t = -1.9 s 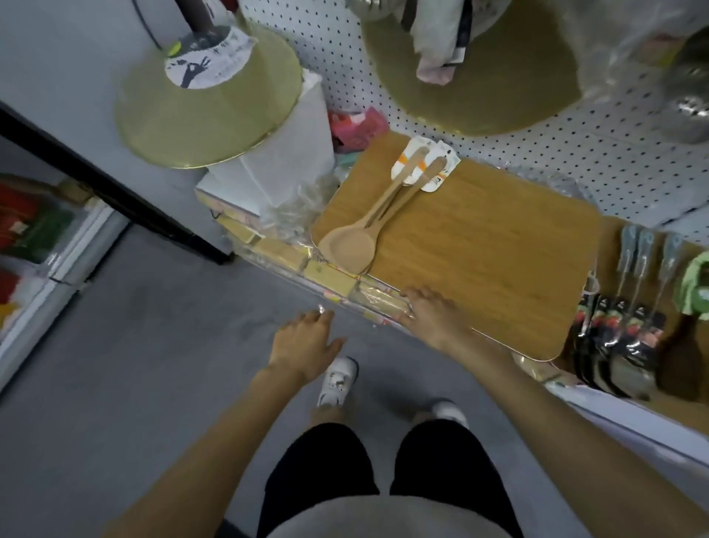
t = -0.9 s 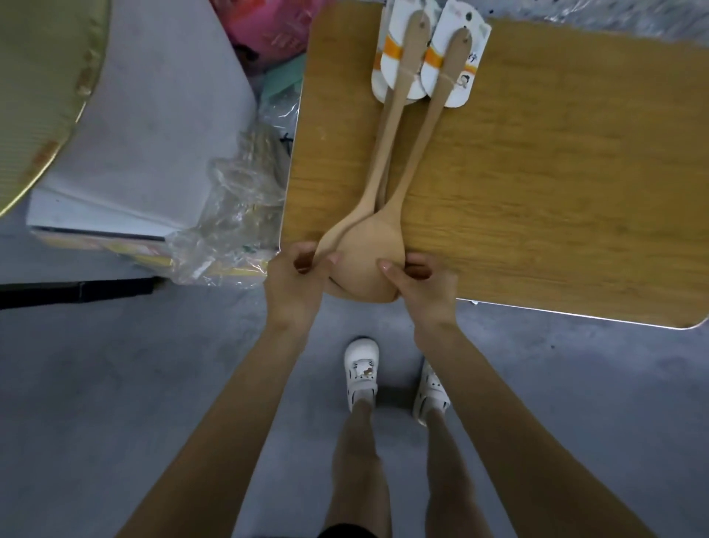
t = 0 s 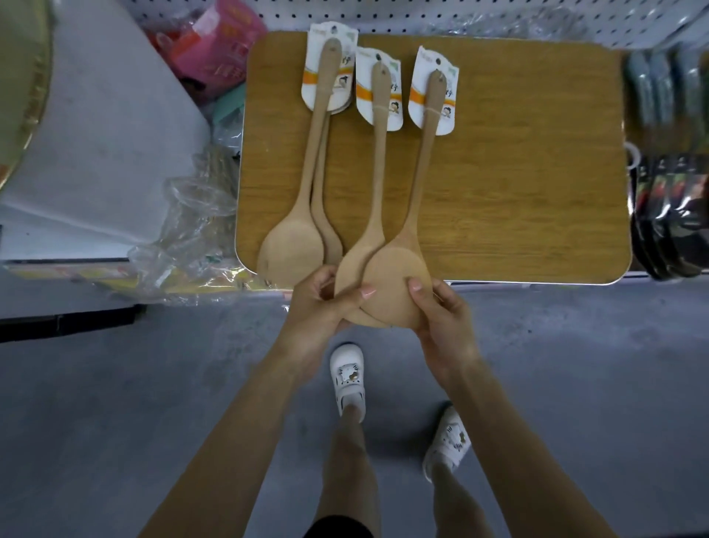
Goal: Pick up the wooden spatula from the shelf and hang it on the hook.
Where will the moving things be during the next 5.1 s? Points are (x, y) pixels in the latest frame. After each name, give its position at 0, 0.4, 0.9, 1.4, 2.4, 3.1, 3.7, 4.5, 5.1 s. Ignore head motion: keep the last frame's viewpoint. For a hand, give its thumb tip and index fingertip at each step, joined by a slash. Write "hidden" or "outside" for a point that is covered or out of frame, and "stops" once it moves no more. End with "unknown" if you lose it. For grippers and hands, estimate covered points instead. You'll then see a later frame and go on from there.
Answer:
light wooden spatula with white card: (417, 200) (609, 290) outside hidden hidden outside outside outside outside
light wooden spatula with white card: (378, 191) (584, 284) outside hidden hidden outside outside outside outside
left hand: (375, 289)/(365, 278) (543, 416)/(538, 393) outside unknown
right hand: (410, 284)/(402, 282) (573, 361)/(563, 357) outside unknown

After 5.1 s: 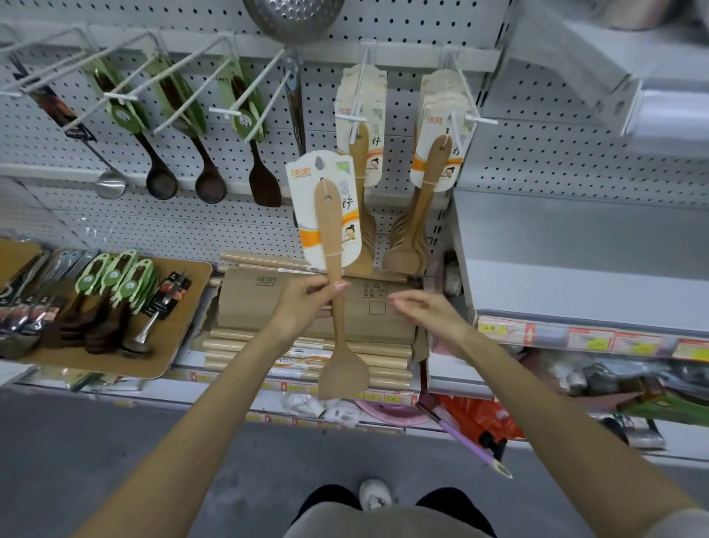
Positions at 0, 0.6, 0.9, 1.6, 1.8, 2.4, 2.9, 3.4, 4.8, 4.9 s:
light wooden spatula with white card: (336, 286) (351, 280) (349, 281) (356, 248) (358, 243) (362, 195) stops
left hand: (344, 284)/(347, 287) (358, 272)/(362, 276) (356, 266)/(361, 273) (361, 230)/(364, 236) (363, 227)/(365, 234) (315, 285)/(306, 258) (15, 343)/(10, 307) outside outside outside
right hand: (394, 303)/(386, 295) (350, 326)/(347, 329) (342, 322)/(344, 329) (352, 282)/(355, 291) (353, 278)/(350, 284) (328, 282)/(331, 282) (52, 313)/(74, 286) outside outside outside

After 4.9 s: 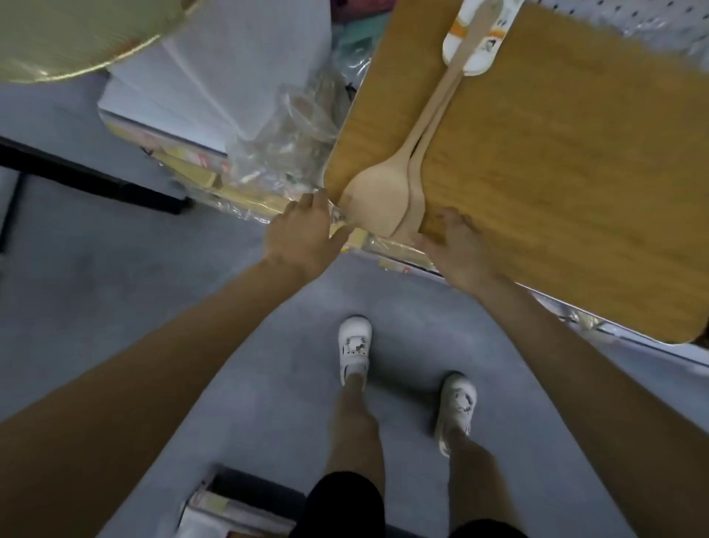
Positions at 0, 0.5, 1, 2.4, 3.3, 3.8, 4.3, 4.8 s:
light wooden spatula with white card: (425, 120) (426, 129) (451, 182) hidden hidden hidden hidden hidden
light wooden spatula with white card: (425, 139) (423, 131) (451, 189) hidden hidden hidden hidden hidden
left hand: (350, 221)/(323, 193) (361, 203)/(358, 213) (401, 264)/(407, 263) unknown
right hand: (412, 233)/(432, 216) (391, 205)/(400, 202) (422, 281)/(419, 270) unknown

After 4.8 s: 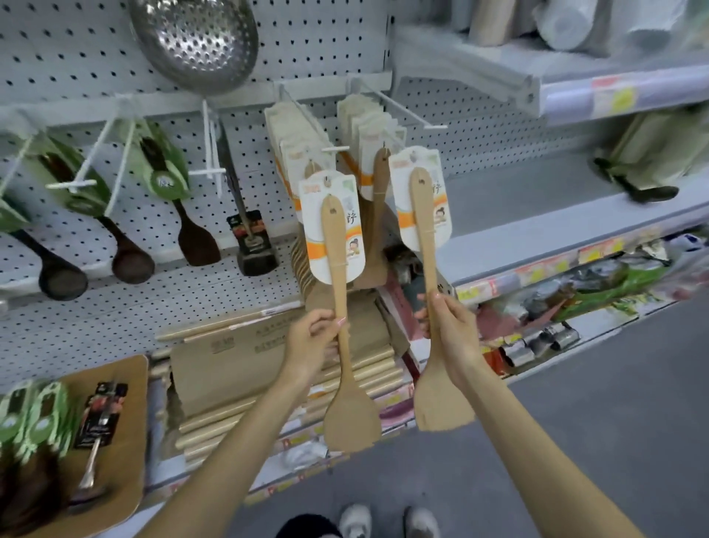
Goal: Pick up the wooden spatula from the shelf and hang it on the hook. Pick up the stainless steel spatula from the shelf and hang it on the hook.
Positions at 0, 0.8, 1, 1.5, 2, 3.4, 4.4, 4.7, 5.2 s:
light wooden spatula with white card: (432, 295) (395, 242) (391, 237) (393, 210) (393, 210) (393, 210) hidden hidden hidden
light wooden spatula with white card: (341, 319) (332, 314) (326, 319) (351, 321) (351, 304) (324, 234) hidden hidden hidden
left hand: (340, 320)/(344, 320) (335, 322)/(334, 319) (330, 327)/(329, 326) (354, 328)/(356, 326) (349, 307)/(349, 304) (333, 291)/(303, 274) outside outside outside
right hand: (434, 294)/(418, 300) (397, 252)/(387, 263) (392, 251)/(385, 262) (393, 263)/(377, 271) (349, 253)/(345, 249) (338, 241)/(342, 228) outside outside outside

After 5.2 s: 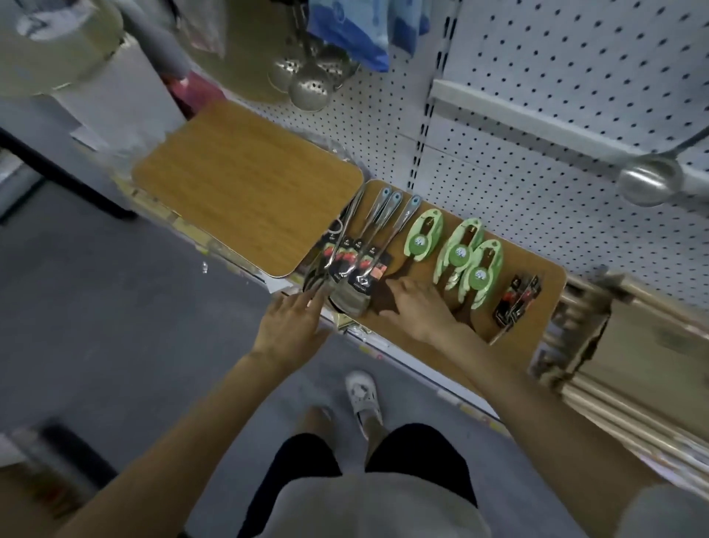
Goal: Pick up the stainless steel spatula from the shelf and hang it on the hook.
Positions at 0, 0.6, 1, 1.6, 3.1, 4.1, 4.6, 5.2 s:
stainless steel spatula with black label: (379, 255) (379, 255) (379, 255) (379, 257) (613, 468) outside outside outside
stainless steel spatula with black label: (361, 250) (361, 250) (361, 250) (361, 250) (566, 434) outside outside outside
left hand: (331, 325)/(323, 284) (307, 304)/(306, 274) (315, 307)/(313, 285) (319, 301)/(316, 287) outside/(464, 515) unknown
right hand: (380, 309)/(389, 277) (356, 314)/(376, 304) (350, 310)/(350, 315) (347, 306)/(347, 304) (549, 511)/(550, 509) unknown

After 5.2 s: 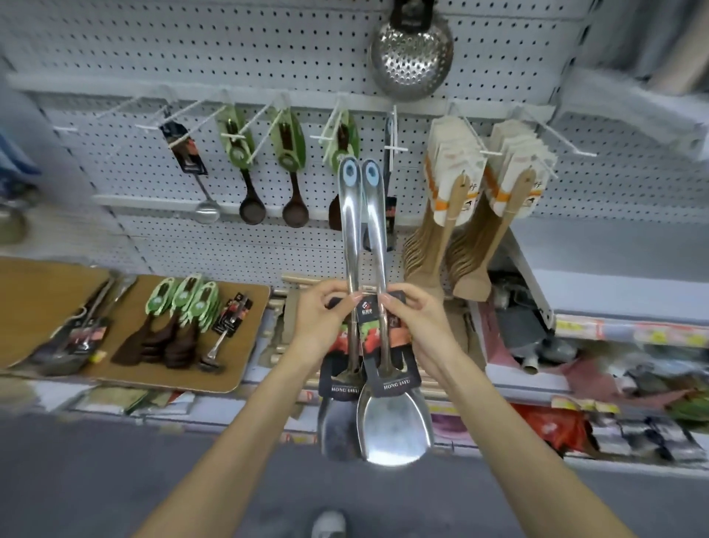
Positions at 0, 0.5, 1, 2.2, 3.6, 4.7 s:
stainless steel spatula with black label: (382, 311) (368, 267) (376, 258) (385, 198) (381, 185) (377, 182)
stainless steel spatula with black label: (352, 311) (326, 273) (327, 264) (312, 250) (318, 266) (392, 247)
left hand: (362, 295)/(362, 288) (327, 277)/(327, 276) (321, 274)/(321, 274) (316, 264)/(316, 266) (319, 276)/(319, 278) (385, 258)/(384, 264)
right hand: (376, 300)/(378, 291) (368, 284)/(369, 273) (380, 273)/(381, 269) (382, 214)/(383, 216) (386, 225)/(389, 216) (378, 271)/(377, 273)

